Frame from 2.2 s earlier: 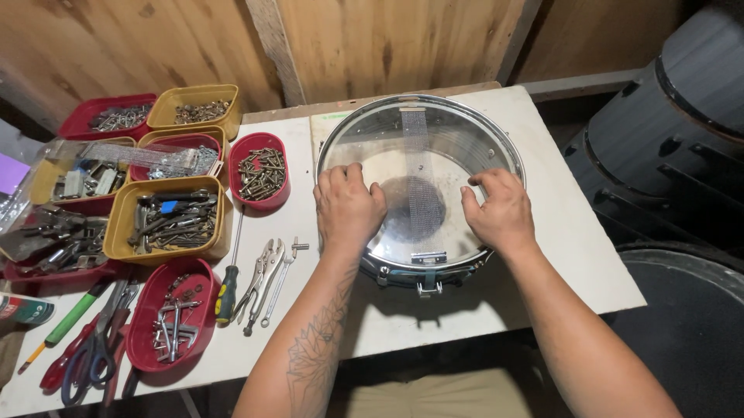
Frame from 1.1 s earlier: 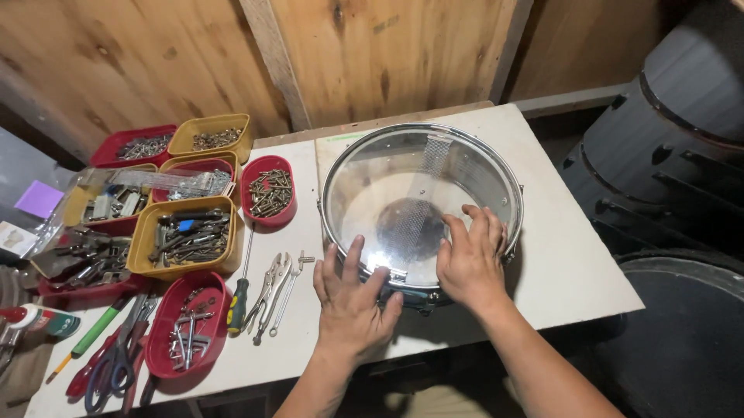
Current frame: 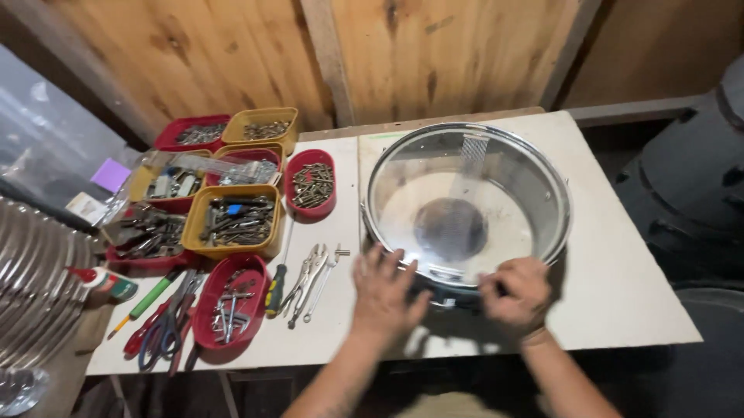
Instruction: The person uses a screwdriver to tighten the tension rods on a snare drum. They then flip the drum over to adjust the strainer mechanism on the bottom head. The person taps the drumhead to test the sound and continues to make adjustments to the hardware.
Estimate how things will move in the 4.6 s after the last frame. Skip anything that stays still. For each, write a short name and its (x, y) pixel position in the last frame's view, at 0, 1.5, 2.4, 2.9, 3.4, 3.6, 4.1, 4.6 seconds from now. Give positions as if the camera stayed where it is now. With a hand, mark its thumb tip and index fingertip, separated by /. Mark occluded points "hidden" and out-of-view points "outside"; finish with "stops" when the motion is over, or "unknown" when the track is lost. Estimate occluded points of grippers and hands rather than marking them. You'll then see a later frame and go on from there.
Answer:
snare drum with chrome rims: (465, 214) (486, 219) (480, 222) (473, 217) (468, 178) (486, 156) (569, 155) (587, 161)
green and yellow handled screwdriver: (279, 274) (280, 269) (288, 251) (254, 330) (179, 338) (258, 316) (367, 240) (424, 231)
left hand: (429, 296)/(415, 264) (281, 287)/(278, 270) (286, 269)/(282, 251) (257, 350)/(261, 303) (158, 321)/(143, 302) (284, 315)/(275, 314) (374, 251)/(369, 235) (424, 261)/(437, 254)
right hand: (481, 274)/(488, 284) (507, 319)/(513, 277) (506, 313)/(507, 277) (498, 273)/(500, 237) (470, 175)/(485, 109) (491, 142)/(523, 84) (610, 120)/(672, 112) (647, 138)/(708, 137)

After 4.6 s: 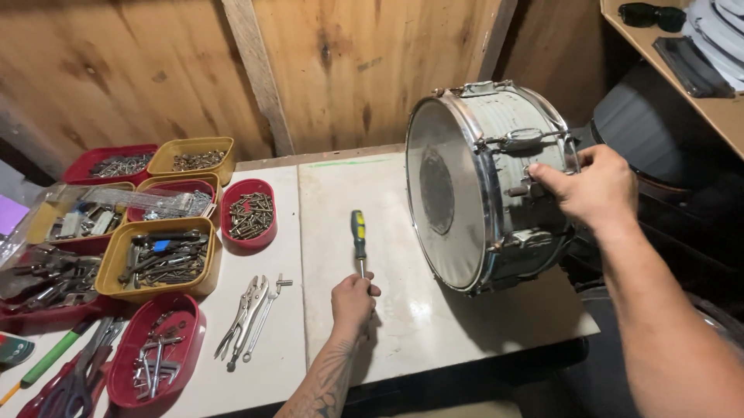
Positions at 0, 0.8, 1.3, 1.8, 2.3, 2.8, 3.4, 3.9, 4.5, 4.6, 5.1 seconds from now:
snare drum with chrome rims: (493, 186) (464, 183) (466, 184) (461, 187) (411, 235) (398, 246) (397, 245) (400, 243) (405, 235) stops
green and yellow handled screwdriver: (360, 255) (405, 256) (377, 252) (262, 276) (231, 288) (230, 287) (230, 287) (236, 274) (230, 262) (233, 211) (311, 178)
left hand: (363, 284)/(375, 277) (416, 279)/(423, 277) (394, 278)/(400, 270) (254, 311)/(246, 293) (244, 318)/(231, 299) (294, 278)/(282, 261) (372, 238)/(366, 236) (238, 275)/(238, 277) (235, 277)/(222, 289) (228, 240)/(222, 230) (288, 204)/(290, 195)
right hand: (533, 166)/(577, 165) (490, 167)/(535, 150) (493, 172)/(538, 155) (488, 184)/(532, 160) (423, 278)/(447, 247) (419, 314)/(419, 299) (421, 313)/(416, 310) (420, 300)/(417, 302) (427, 291)/(428, 278) stops

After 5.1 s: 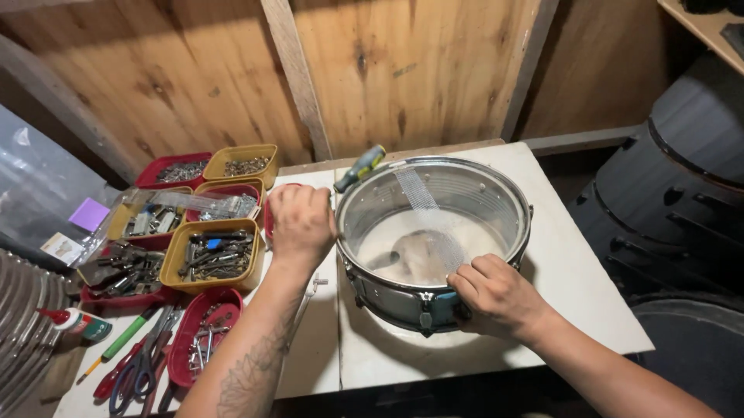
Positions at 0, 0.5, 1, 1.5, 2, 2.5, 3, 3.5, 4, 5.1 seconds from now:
snare drum with chrome rims: (434, 243) (432, 247) (420, 241) (415, 240) stops
green and yellow handled screwdriver: (343, 183) (280, 234) (269, 293) stops
left hand: (323, 207)/(325, 199) (275, 251)/(274, 248) (260, 315)/(263, 302) (361, 219)/(353, 205) (363, 218)/(343, 201) stops
right hand: (456, 299)/(458, 283) (453, 303)/(455, 302) (432, 305)/(425, 303) (458, 221)/(476, 202) (467, 214)/(477, 205) stops

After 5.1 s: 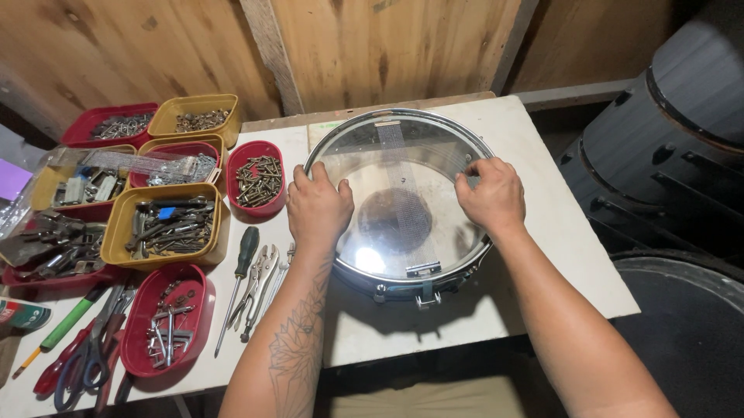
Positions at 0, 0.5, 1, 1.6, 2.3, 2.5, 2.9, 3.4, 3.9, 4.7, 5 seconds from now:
snare drum with chrome rims: (399, 204) (399, 204) (399, 204) (399, 204) (399, 204) (399, 204) (399, 204) (399, 204) (399, 204) (405, 210) (420, 217)
left hand: (342, 186)/(319, 169) (343, 186)/(319, 169) (343, 187)/(320, 170) (344, 187)/(320, 170) (344, 187)/(320, 170) (344, 187)/(320, 170) (343, 188)/(320, 171) (343, 188)/(320, 170) (343, 187)/(320, 170) (306, 209)/(315, 191) (353, 251)/(337, 231)
right hand: (460, 177)/(469, 174) (460, 178)/(469, 174) (460, 179)/(469, 176) (460, 179)/(469, 175) (459, 178)/(468, 175) (460, 178)/(469, 174) (460, 177)/(468, 175) (460, 177)/(468, 174) (460, 178)/(468, 175) (494, 266)/(500, 250) (535, 230)/(538, 224)

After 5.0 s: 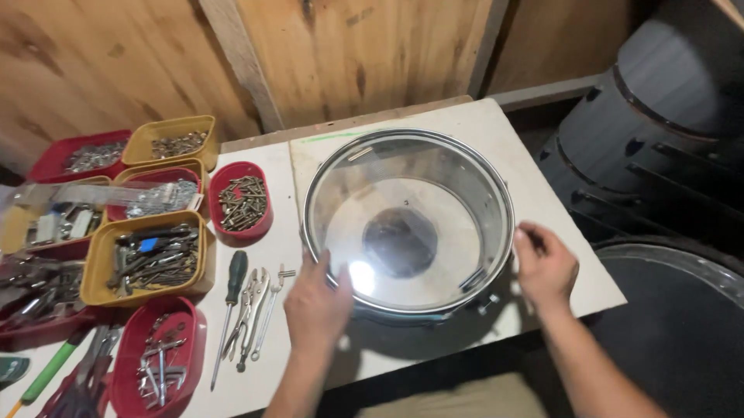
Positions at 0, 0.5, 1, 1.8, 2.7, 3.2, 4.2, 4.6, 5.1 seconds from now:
snare drum with chrome rims: (408, 229) (437, 231) (442, 234) (456, 239) (457, 246) (443, 248) (443, 246) (446, 246) (449, 245)
left hand: (344, 269)/(326, 250) (399, 320)/(402, 329) (434, 288)/(441, 302) (446, 286)/(463, 282) (467, 306)/(479, 295) (463, 304)/(480, 297) (440, 298)/(458, 299) (452, 297)/(471, 301) (454, 300)/(475, 301)
right hand: (520, 234)/(523, 227) (543, 222)/(549, 209) (561, 213)/(558, 202) (580, 198)/(555, 208) (485, 174)/(460, 166) (397, 174)/(357, 185) (405, 178)/(377, 172) (405, 175)/(377, 189) (409, 179)/(377, 196)

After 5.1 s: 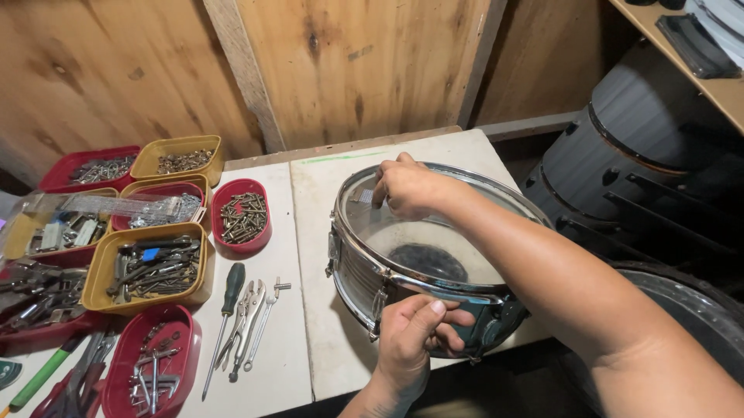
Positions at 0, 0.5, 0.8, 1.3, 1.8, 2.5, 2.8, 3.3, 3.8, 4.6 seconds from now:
snare drum with chrome rims: (438, 255) (433, 255) (431, 254) (427, 253) (409, 254) (417, 222) (412, 215) stops
left hand: (442, 304)/(461, 307) (413, 308)/(432, 309) (409, 311)/(431, 310) (398, 309)/(414, 309) (381, 311)/(365, 336) (333, 222)/(325, 222) (356, 295)/(358, 302) (378, 295)/(370, 313) (372, 300)/(368, 333) (343, 296)/(344, 297)
right hand: (402, 195)/(373, 210) (502, 190)/(467, 202) (532, 220)/(508, 228) (544, 248)/(510, 249) (540, 260)/(508, 243) (452, 284)/(454, 283) (424, 283)/(433, 280) (391, 273)/(411, 281) (390, 277)/(394, 268) (399, 278)/(400, 254)

